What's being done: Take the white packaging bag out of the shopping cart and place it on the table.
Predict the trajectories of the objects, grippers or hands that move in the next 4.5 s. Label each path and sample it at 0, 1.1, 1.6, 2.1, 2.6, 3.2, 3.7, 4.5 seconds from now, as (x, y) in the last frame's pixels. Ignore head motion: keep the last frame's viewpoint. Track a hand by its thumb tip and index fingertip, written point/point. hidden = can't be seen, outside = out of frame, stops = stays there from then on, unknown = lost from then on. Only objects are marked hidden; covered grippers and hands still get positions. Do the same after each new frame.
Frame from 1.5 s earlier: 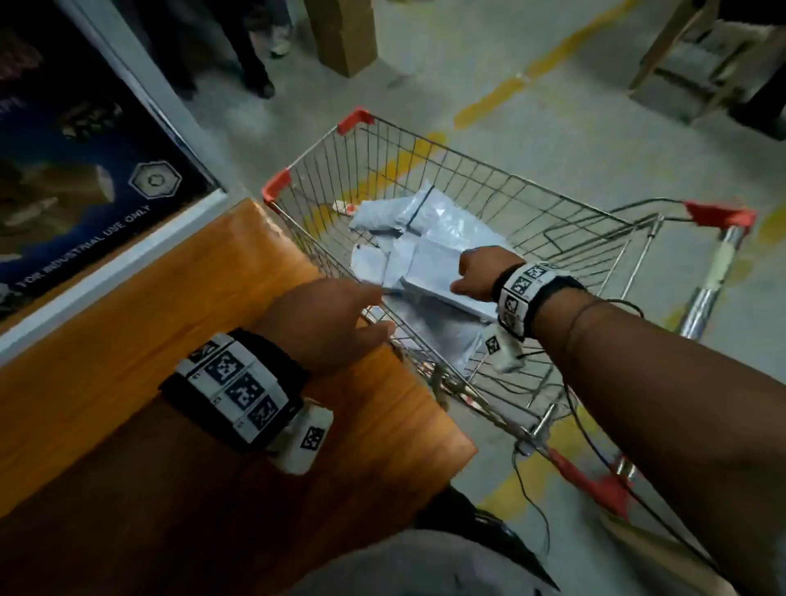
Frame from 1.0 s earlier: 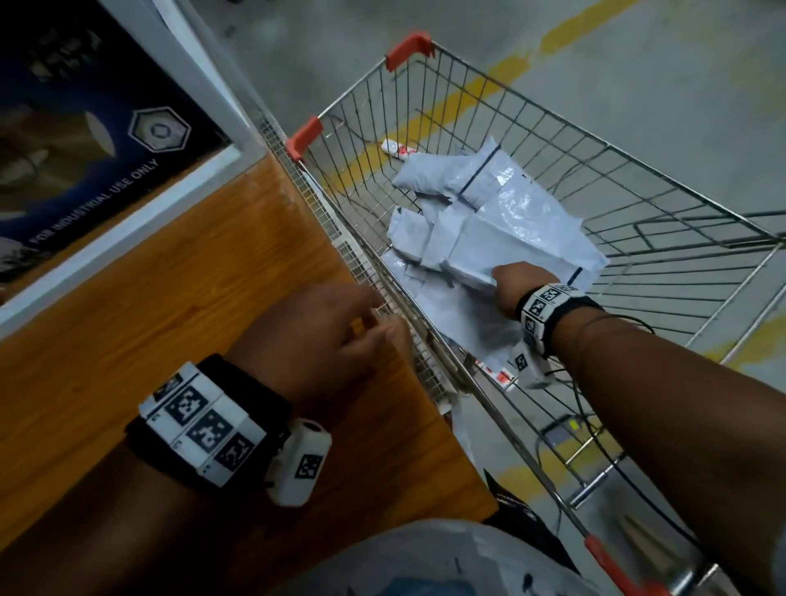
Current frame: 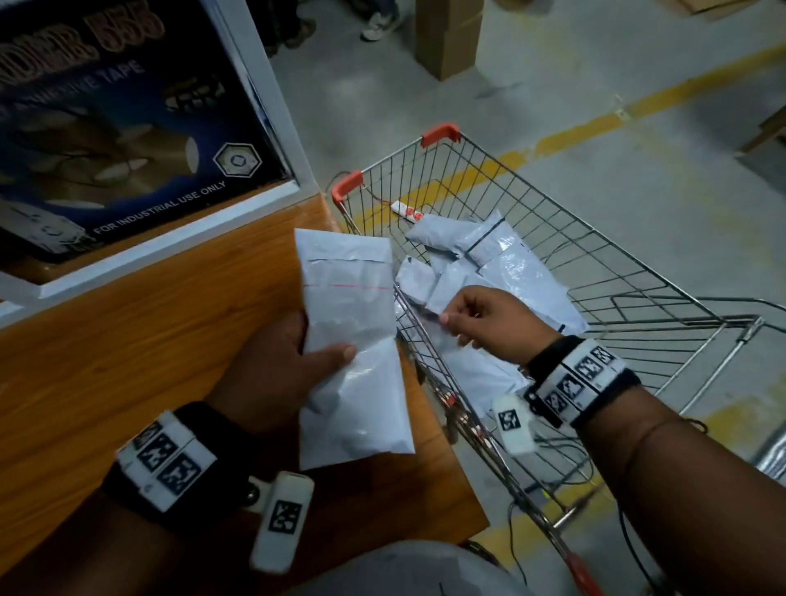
white packaging bag: (351, 347) (370, 306) (243, 357) (185, 367) (225, 353) (240, 309) (231, 294) (231, 294)
white packaging bag: hidden (420, 266) (299, 308) (305, 346) (301, 314) (304, 270) (303, 255) (303, 255)
left hand: (355, 346)/(355, 326) (396, 307)/(399, 282) (224, 350)/(229, 323) (233, 395)/(209, 389) (258, 421)/(245, 354) (275, 369)/(260, 311) (320, 315)/(317, 301) (502, 285)/(489, 285)
right hand: (441, 319)/(451, 323) (417, 293)/(405, 279) (256, 314)/(290, 309) (263, 389)/(302, 343) (301, 388)/(284, 333) (304, 343)/(295, 291) (399, 317)/(415, 281) (547, 309)/(558, 293)

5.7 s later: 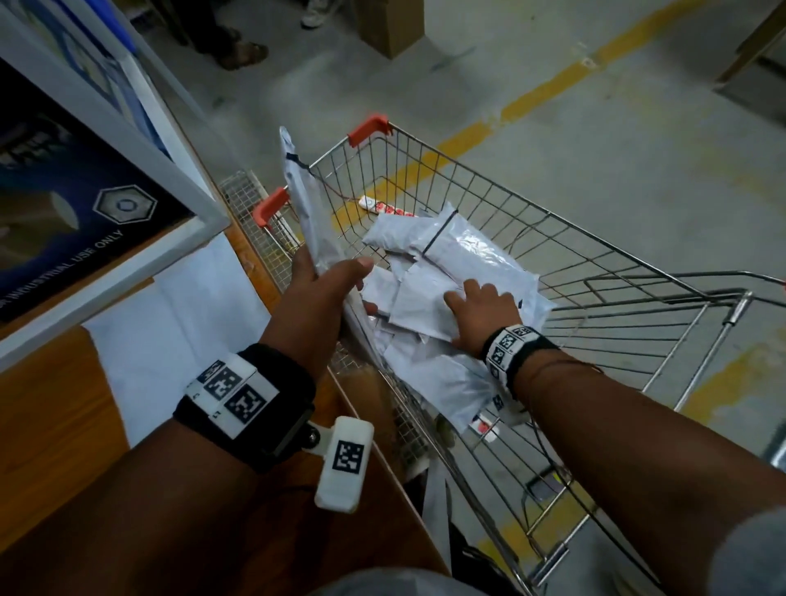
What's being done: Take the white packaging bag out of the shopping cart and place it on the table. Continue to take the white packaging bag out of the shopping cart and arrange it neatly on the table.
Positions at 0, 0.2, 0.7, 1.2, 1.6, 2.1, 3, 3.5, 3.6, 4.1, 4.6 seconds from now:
white packaging bag: (322, 240) (325, 247) (346, 260) (230, 320) (119, 418) (160, 433) (154, 384) (96, 416) stops
white packaging bag: (432, 301) (432, 302) (415, 276) (266, 333) (87, 426) (44, 489) (64, 427) (53, 423) stops
left hand: (365, 259)/(337, 244) (359, 256)/(337, 252) (360, 272)/(323, 237) (154, 413)/(53, 354) outside outside (25, 555)/outside (175, 467)/(183, 412) (239, 436)/(248, 381) (416, 343)/(408, 318) (404, 350)/(405, 331)
right hand: (448, 343)/(451, 297) (455, 338)/(447, 293) (415, 305)/(423, 269) (214, 387)/(219, 309) outside/(52, 402) outside (19, 568)/(37, 497) (246, 406)/(267, 372) (316, 376)/(333, 352) (474, 297)/(492, 283) (496, 287)/(502, 284)

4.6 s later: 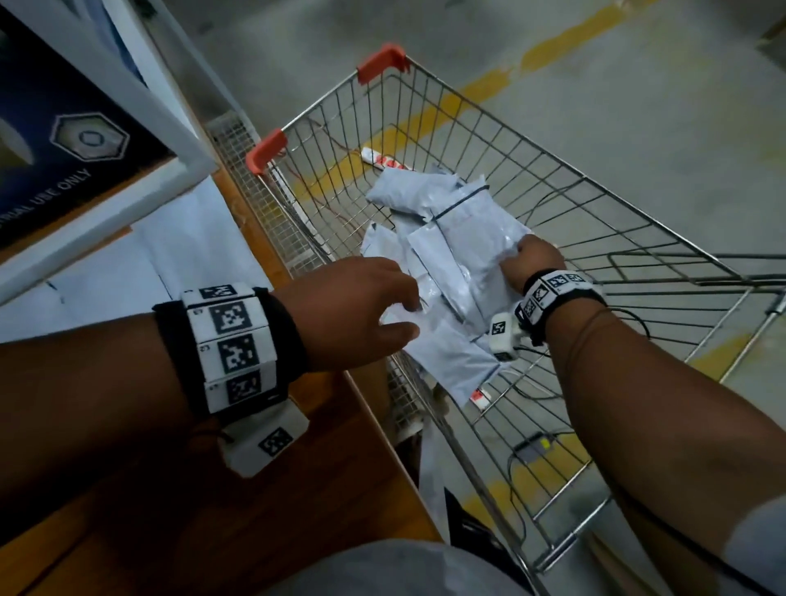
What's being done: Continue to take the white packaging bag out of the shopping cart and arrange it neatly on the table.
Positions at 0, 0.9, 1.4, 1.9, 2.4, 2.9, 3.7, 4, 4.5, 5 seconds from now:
white packaging bag: (481, 234) (349, 234) (324, 257) (303, 286) (42, 454) outside outside outside outside outside
white packaging bag: hidden (450, 258) (452, 250) (415, 293) (24, 494) outside outside outside outside outside
left hand: (418, 326)/(418, 304) (372, 252)/(355, 222) (336, 261)/(336, 230) (295, 343)/(245, 253) outside outside outside outside outside (99, 554)/(107, 454)
right hand: (513, 257)/(518, 254) (451, 264)/(461, 264) (441, 290)/(473, 238) (412, 337)/(435, 244) outside outside outside outside outside (161, 508)/(174, 419)

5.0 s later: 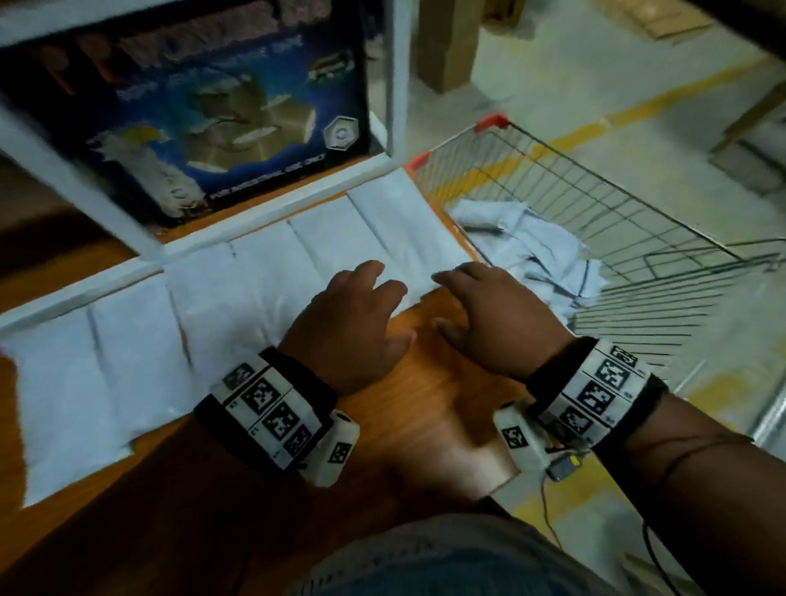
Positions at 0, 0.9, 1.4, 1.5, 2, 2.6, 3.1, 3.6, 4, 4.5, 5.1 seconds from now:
white packaging bag: hidden (548, 231) (536, 237) (533, 240) (536, 188) (497, 188) (486, 192) (474, 200) (375, 237) (14, 423) outside
white packaging bag: (488, 216) (488, 216) (488, 216) (488, 216) (488, 216) (481, 212) (482, 218) (505, 205) (442, 208) (180, 333) outside
left hand: (416, 335)/(398, 292) (565, 243)/(540, 234) (555, 234)/(535, 228) (555, 234)/(536, 229) (553, 173)/(525, 191) (528, 173)/(488, 171) (508, 176)/(477, 174) (499, 203)/(464, 189) (399, 231)/(338, 199) (25, 430)/outside outside
right hand: (435, 326)/(435, 279) (558, 254)/(569, 240) (528, 238)/(545, 249) (527, 238)/(542, 251) (545, 203)/(549, 196) (500, 224)/(503, 208) (486, 220)/(505, 200) (531, 205)/(528, 187) (459, 230)/(456, 186) (114, 396)/(160, 307) outside

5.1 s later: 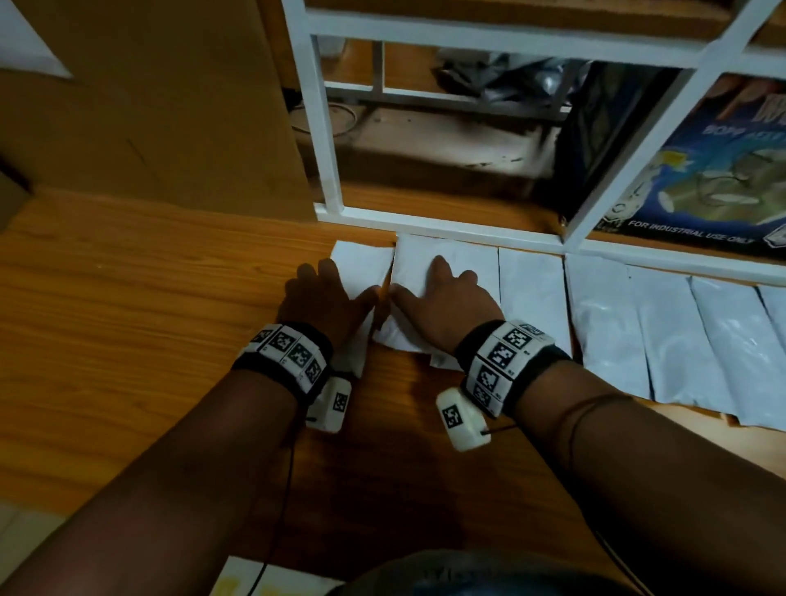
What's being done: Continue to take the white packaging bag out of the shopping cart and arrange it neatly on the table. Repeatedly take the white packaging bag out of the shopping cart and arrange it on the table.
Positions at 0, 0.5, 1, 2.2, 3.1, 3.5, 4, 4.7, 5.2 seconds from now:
white packaging bag: (359, 295) (344, 291) (349, 281) hidden hidden hidden hidden hidden hidden
white packaging bag: (415, 283) (399, 282) (401, 280) hidden hidden hidden hidden hidden hidden
left hand: (378, 290)/(331, 277) (340, 349)/(343, 299) (339, 342)/(340, 284) outside outside outside outside outside outside
right hand: (392, 282)/(439, 259) (385, 345)/(386, 305) (386, 339)/(392, 282) outside outside outside outside outside outside

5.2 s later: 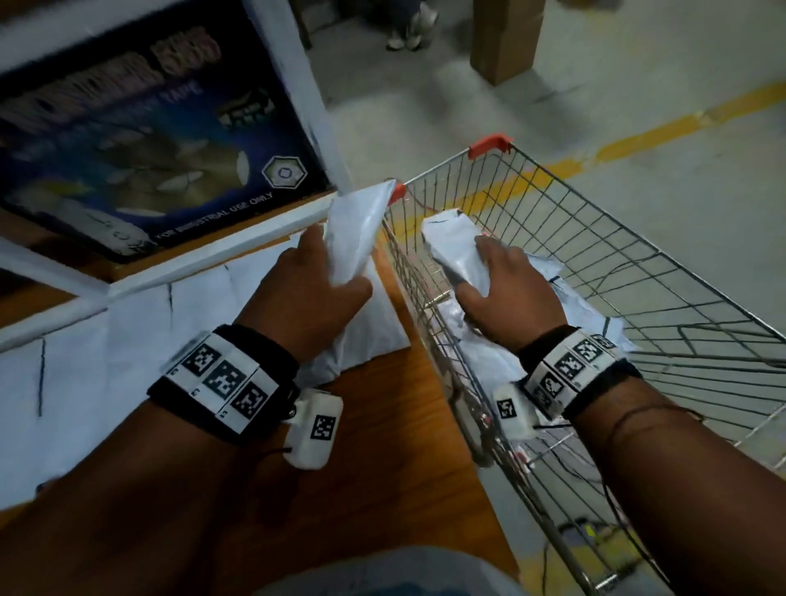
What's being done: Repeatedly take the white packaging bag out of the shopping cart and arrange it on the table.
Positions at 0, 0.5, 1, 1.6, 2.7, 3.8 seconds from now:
white packaging bag: (350, 252) (266, 425) (228, 406) (259, 288) (255, 272) (255, 272)
white packaging bag: (457, 252) (369, 407) (328, 401) (320, 264) (338, 247) (338, 247)
left hand: (370, 275)/(328, 229) (288, 461)/(239, 407) (238, 448)/(187, 388) (287, 299)/(241, 294) (338, 318)/(319, 268) (506, 266)/(488, 265)
right hand: (460, 284)/(479, 242) (369, 486)/(391, 407) (300, 487)/(353, 409) (307, 312)/(328, 272) (347, 269)/(362, 222) (524, 289)/(525, 278)

